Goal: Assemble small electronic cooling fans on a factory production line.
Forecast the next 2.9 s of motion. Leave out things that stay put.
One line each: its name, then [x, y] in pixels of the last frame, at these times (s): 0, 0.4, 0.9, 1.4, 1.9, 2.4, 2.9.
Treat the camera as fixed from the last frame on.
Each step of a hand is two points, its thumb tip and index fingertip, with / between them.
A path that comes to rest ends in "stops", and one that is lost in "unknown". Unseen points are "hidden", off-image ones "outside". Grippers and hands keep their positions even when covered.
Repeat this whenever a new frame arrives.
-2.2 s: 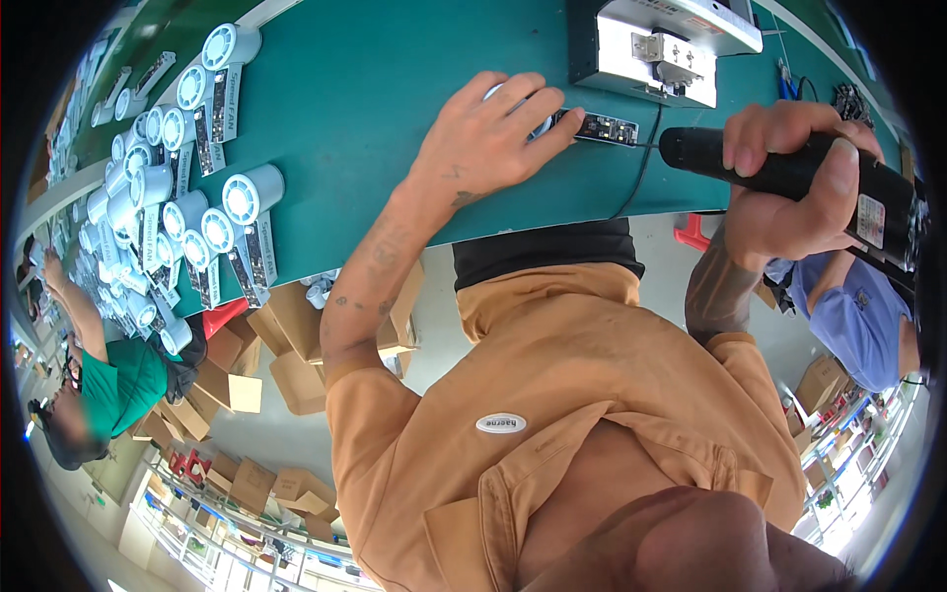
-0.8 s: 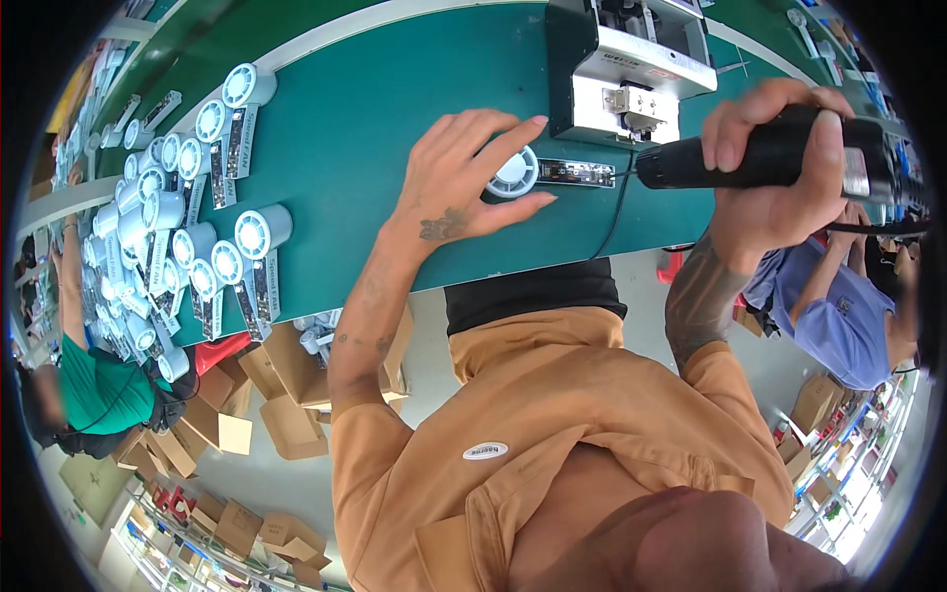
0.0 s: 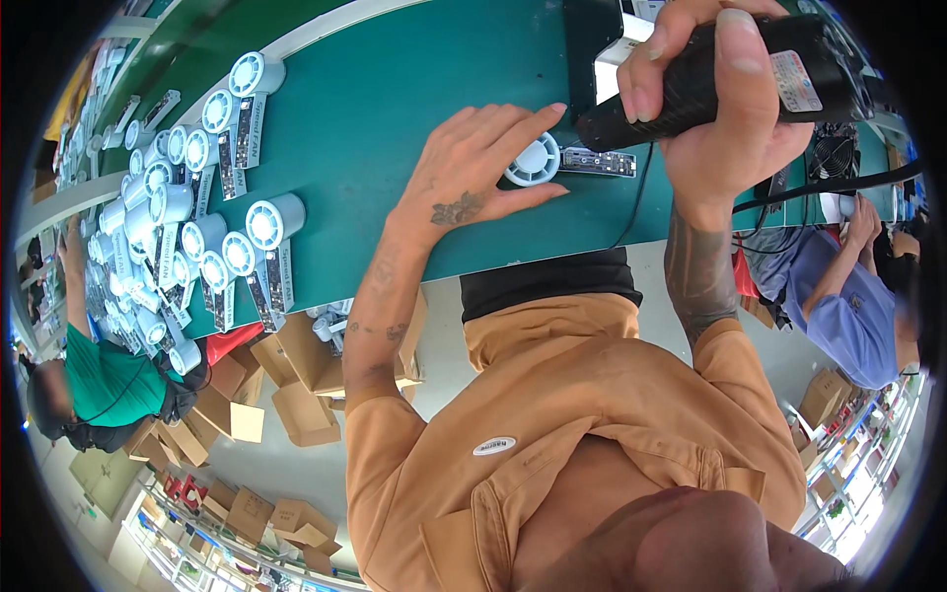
black electric screwdriver: [718, 89] [724, 86] [721, 88] [751, 101] [848, 152] [779, 87] [775, 138]
right hand: outside outside outside [858, 119]/[811, 33] unknown

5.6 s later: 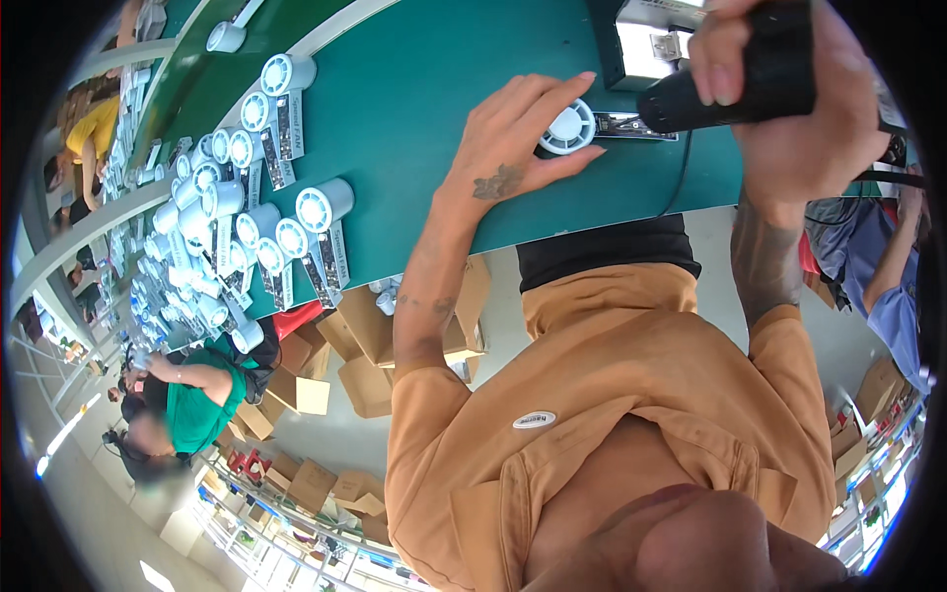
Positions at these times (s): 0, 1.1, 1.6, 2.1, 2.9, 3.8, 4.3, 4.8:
black electric screwdriver: [755, 74] [730, 87] [732, 108] [805, 96] [730, 17] outside [738, 10] hidden
light blue handheld fan: [596, 126] [599, 123] [597, 118] [600, 119] [504, 115] outside stops
light blue handheld fan: hidden hidden hidden hidden outside outside outside [604, 127]
left hand: [586, 147]/[588, 80] [597, 159]/[584, 97] [601, 149]/[589, 77] [596, 150]/[591, 75] [492, 132]/[462, 82] outside [384, 15]/outside [571, 142]/[570, 98]

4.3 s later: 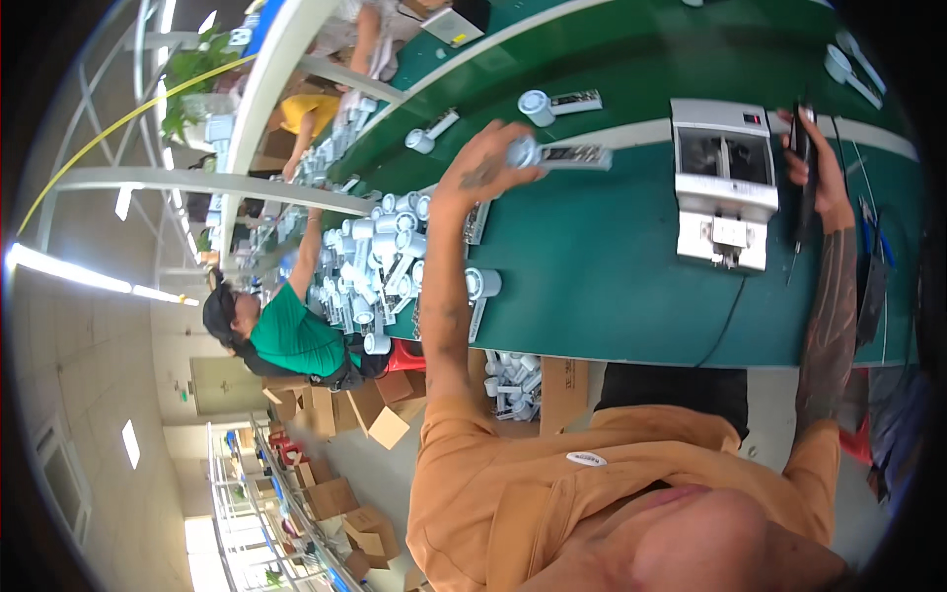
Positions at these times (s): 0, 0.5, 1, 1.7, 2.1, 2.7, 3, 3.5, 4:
black electric screwdriver: [803, 175] [779, 199] [763, 224] [773, 255] [777, 254] [777, 230] [738, 202] [750, 268] [731, 275]
light blue handheld fan: [547, 155] [655, 281] [662, 283] [666, 283] [666, 284] [667, 285] [659, 285] [667, 286] [667, 286]
left hand: [547, 171]/[536, 133] [647, 292]/[651, 259] [661, 295]/[666, 261] stops
right hand: [809, 115]/[785, 110] [830, 123]/[807, 97] [750, 171]/[772, 150] [789, 197]/[796, 183] [842, 266]/[816, 215] [824, 192]/[775, 157] [749, 121]/[762, 112] [789, 319]/[781, 227] [750, 355]/[733, 258]

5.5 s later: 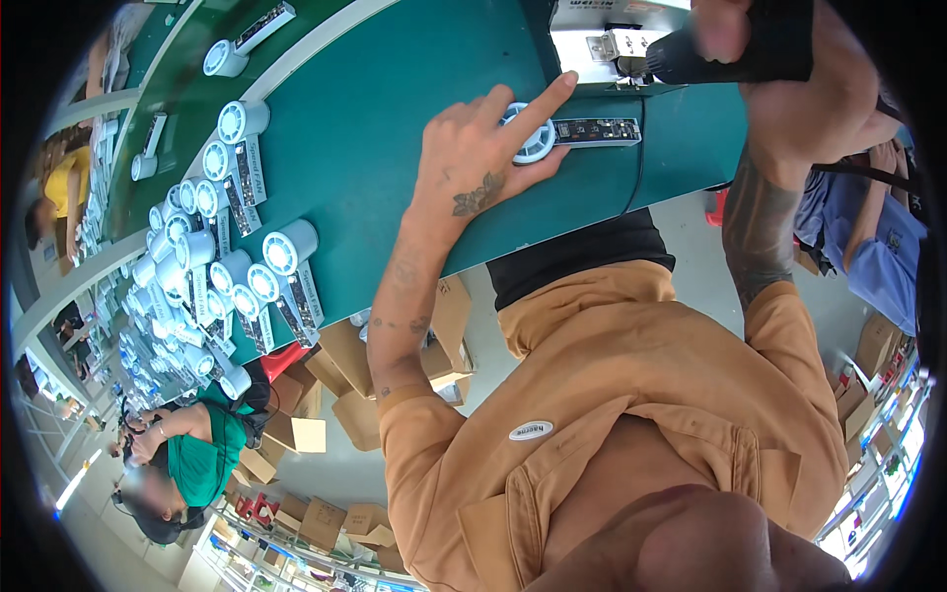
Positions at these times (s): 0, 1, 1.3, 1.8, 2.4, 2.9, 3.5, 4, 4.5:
black electric screwdriver: hidden [767, 99] [773, 102] [780, 115] [779, 123] [733, 4] [705, 51] [656, 45] [677, 43]
left hand: [556, 146]/[577, 82] [551, 152]/[577, 79] [549, 153]/[574, 78] [551, 152]/[576, 79] [546, 155]/[575, 79] [558, 155]/[569, 70] [562, 151]/[563, 65] [561, 154]/[560, 67] [558, 151]/[556, 71]

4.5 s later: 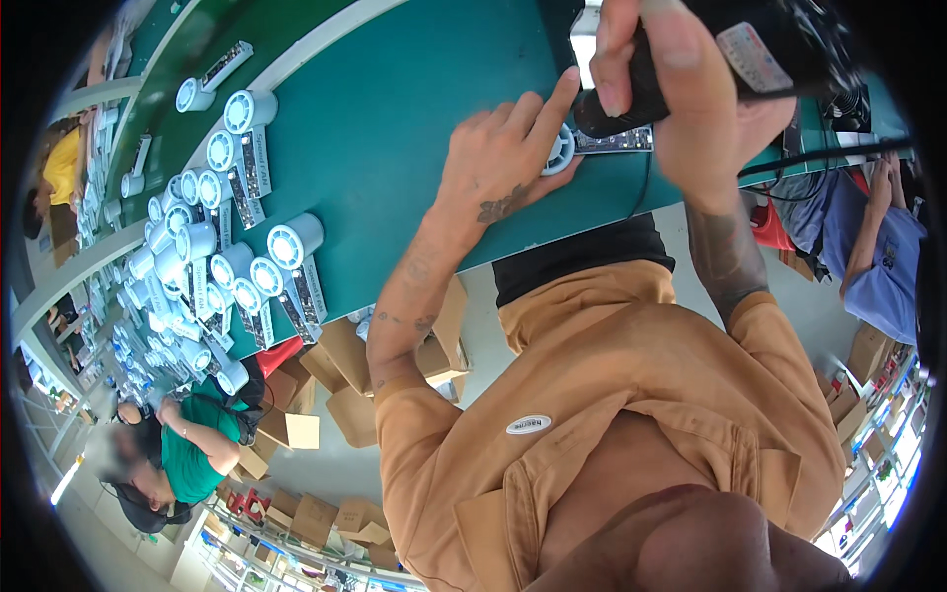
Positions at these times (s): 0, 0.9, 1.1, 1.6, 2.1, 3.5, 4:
black electric screwdriver: [710, 67] [773, 82] [766, 108] [723, 89] [693, 112] [686, 11] [661, 7]
light blue handheld fan: [577, 144] [577, 145] [582, 143] [588, 142] [583, 144] [519, 121] outside
left hand: [570, 153]/[576, 75] [565, 157]/[578, 77] [568, 158]/[586, 77] [568, 156]/[579, 80] [571, 162]/[587, 78] [506, 142]/[499, 87] outside

